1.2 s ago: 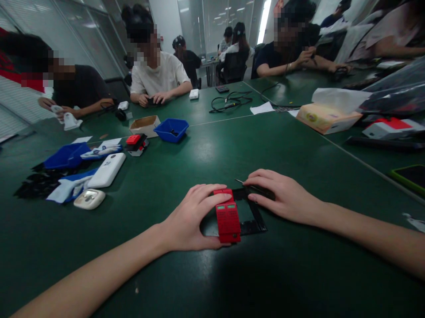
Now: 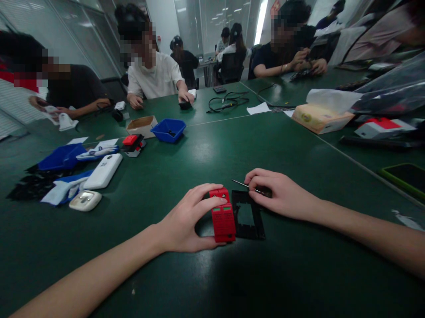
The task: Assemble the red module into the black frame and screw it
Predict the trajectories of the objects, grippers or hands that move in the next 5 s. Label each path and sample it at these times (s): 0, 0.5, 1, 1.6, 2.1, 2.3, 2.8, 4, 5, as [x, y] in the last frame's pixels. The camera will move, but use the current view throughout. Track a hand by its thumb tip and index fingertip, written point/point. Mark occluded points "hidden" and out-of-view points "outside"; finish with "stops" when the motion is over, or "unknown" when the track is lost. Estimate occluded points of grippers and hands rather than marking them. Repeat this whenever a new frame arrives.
red module: [222, 216] [223, 219] [216, 223] [190, 181] [191, 182] [194, 190] [199, 201] [216, 217] [215, 218]
black frame: [247, 215] [249, 218] [253, 205] [249, 172] [249, 172] [248, 172] [256, 167] [255, 172] [253, 174]
left hand: [222, 243]/[231, 201] [222, 246]/[230, 201] [218, 254]/[218, 206] [169, 167]/[196, 172] [178, 173]/[196, 169] [190, 196]/[197, 168] [213, 223]/[197, 177] [221, 248]/[222, 197] [217, 251]/[221, 199]
right hand: [251, 194]/[255, 199] [247, 196]/[250, 198] [251, 184]/[253, 188] [264, 176]/[251, 169] [261, 174]/[259, 170] [263, 170]/[254, 165] [269, 160]/[256, 156] [267, 178]/[252, 163] [263, 173]/[247, 160]

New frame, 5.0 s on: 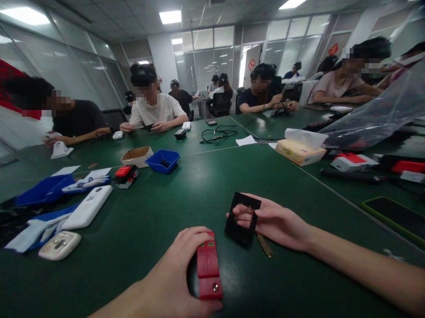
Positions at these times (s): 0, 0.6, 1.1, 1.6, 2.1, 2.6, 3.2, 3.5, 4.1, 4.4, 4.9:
red module: [209, 268] [210, 269] [211, 268] [215, 271] [215, 271] [218, 271] [214, 268] [214, 265] [216, 269] [217, 273] [219, 288]
black frame: [243, 219] [243, 223] [243, 224] [245, 231] [257, 234] [260, 225] [249, 226] [245, 218] [241, 219] [262, 249] [241, 302]
left hand: [212, 315]/[215, 242] outside/[216, 242] [217, 314]/[215, 242] [222, 316]/[219, 244] outside/[220, 242] [216, 304]/[216, 235] [216, 296]/[217, 238] [218, 295]/[218, 236] [219, 303]/[218, 238] [220, 309]/[221, 243] outside/[219, 233]
right hand: [254, 215]/[238, 199] [256, 219]/[238, 202] [256, 221]/[239, 204] [259, 236]/[243, 208] [262, 209]/[238, 219] [258, 207]/[236, 210] [253, 212]/[249, 212] [260, 218]/[253, 220] [255, 233]/[252, 228] [261, 241]/[238, 212] [247, 285]/[221, 243]

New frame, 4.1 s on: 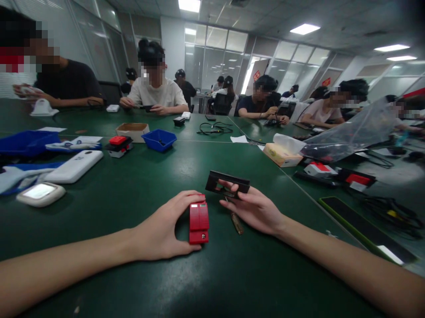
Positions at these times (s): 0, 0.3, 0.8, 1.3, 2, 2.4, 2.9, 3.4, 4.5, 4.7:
red module: [199, 223] [199, 225] [199, 236] [208, 241] [205, 232] [205, 231] [204, 234] [203, 232] [202, 219] [201, 215]
black frame: [227, 185] [240, 206] [217, 238] [207, 248] [205, 237] [204, 240] [206, 245] [203, 241] [206, 218] [205, 213]
left hand: [197, 248]/[205, 199] [197, 252]/[206, 203] [197, 281]/[206, 196] [199, 279]/[208, 202] [196, 279]/[212, 208] [198, 278]/[211, 214] [201, 287]/[210, 218] [194, 275]/[208, 216] [196, 237]/[203, 205] [193, 228]/[200, 199]
right hand: [236, 195]/[234, 193] [241, 198]/[225, 181] [225, 224]/[207, 201] [214, 220]/[205, 216] [215, 212]/[208, 208] [213, 219]/[202, 210] [210, 229]/[198, 208] [211, 280]/[201, 213] [216, 244]/[216, 200] [217, 240]/[217, 198]

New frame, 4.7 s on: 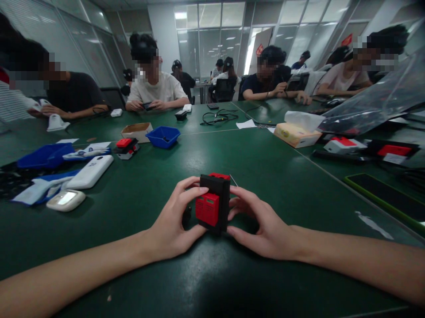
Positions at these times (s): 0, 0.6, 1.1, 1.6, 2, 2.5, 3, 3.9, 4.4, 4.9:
red module: [211, 207] [200, 190] [189, 191] [187, 186] [187, 188] [194, 192] [196, 192] [195, 190] [198, 202] [198, 206]
black frame: [214, 204] [192, 191] [181, 187] [180, 183] [181, 185] [186, 187] [188, 189] [187, 187] [193, 195] [202, 205]
small black bracket with screws: hidden hidden hidden [184, 227] [189, 235] [192, 235] [200, 204] [199, 198] [200, 203] [199, 203]
left hand: [205, 220]/[207, 191] [206, 213]/[193, 171] [193, 191]/[189, 175] [194, 187]/[188, 176] [194, 188]/[190, 177] [202, 196]/[193, 180] [196, 198]/[195, 175] [200, 197]/[196, 177] [201, 201]/[203, 185] [198, 200]/[211, 192]
right hand: [230, 230]/[225, 188] [228, 246]/[208, 216] [220, 253]/[208, 246] [194, 245]/[187, 230] [194, 257]/[187, 233] [199, 237]/[202, 235] [207, 205]/[204, 207] [204, 205]/[205, 197] [209, 208]/[208, 206] [209, 210]/[209, 210]

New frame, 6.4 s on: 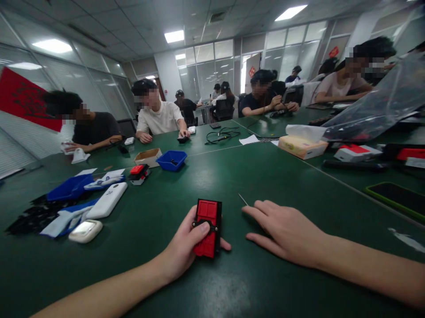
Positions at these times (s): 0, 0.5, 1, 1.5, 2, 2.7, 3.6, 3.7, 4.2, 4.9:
red module: [207, 228] [203, 219] [207, 221] [208, 223] [214, 227] [210, 223] [209, 221] [209, 225] stops
black frame: [209, 227] [202, 218] [204, 219] [203, 220] [205, 222] [204, 220] stops
small black bracket with screws: [208, 227] [204, 217] [207, 220] [208, 223] [217, 235] [212, 226] stops
screwdriver with amber handle: [245, 201] [251, 212] [255, 248] [252, 245] [265, 271] [258, 249] [256, 246] [259, 246] [258, 248] [258, 258]
left hand: [210, 224]/[214, 213] [209, 212]/[205, 205] [212, 220]/[207, 208] [213, 222]/[208, 209] [222, 235]/[212, 207] [219, 225]/[210, 209] [218, 227]/[211, 209] stops
right hand: [248, 231]/[242, 214] [271, 227]/[258, 231] [296, 289]/[265, 273] [297, 289]/[266, 281] [287, 301]/[266, 296] [281, 274]/[264, 264] [286, 266]/[264, 266] [284, 254]/[265, 256] [282, 265]/[270, 260] [278, 279]/[271, 275]

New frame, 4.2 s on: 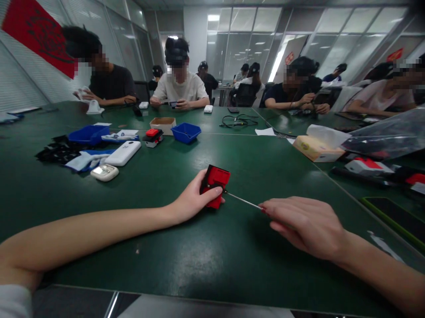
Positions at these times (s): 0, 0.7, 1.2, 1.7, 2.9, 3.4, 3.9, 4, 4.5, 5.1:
small black bracket with screws: [216, 188] [216, 188] [216, 186] [216, 188] [220, 194] [220, 194] [220, 193] [220, 194] [219, 196] [219, 203]
screwdriver with amber handle: [258, 208] [256, 213] [256, 211] [255, 215] hidden [250, 219] [248, 219] [249, 222] [249, 223] [239, 246]
left hand: [226, 190]/[220, 178] [225, 189]/[220, 176] [225, 190]/[220, 177] [225, 189]/[220, 176] [226, 196]/[220, 174] [226, 198]/[220, 174] [226, 197]/[220, 174] [226, 197]/[221, 174] [226, 199]/[219, 172] [227, 207]/[221, 176]
right hand: [275, 221]/[266, 216] [271, 227]/[264, 226] stops

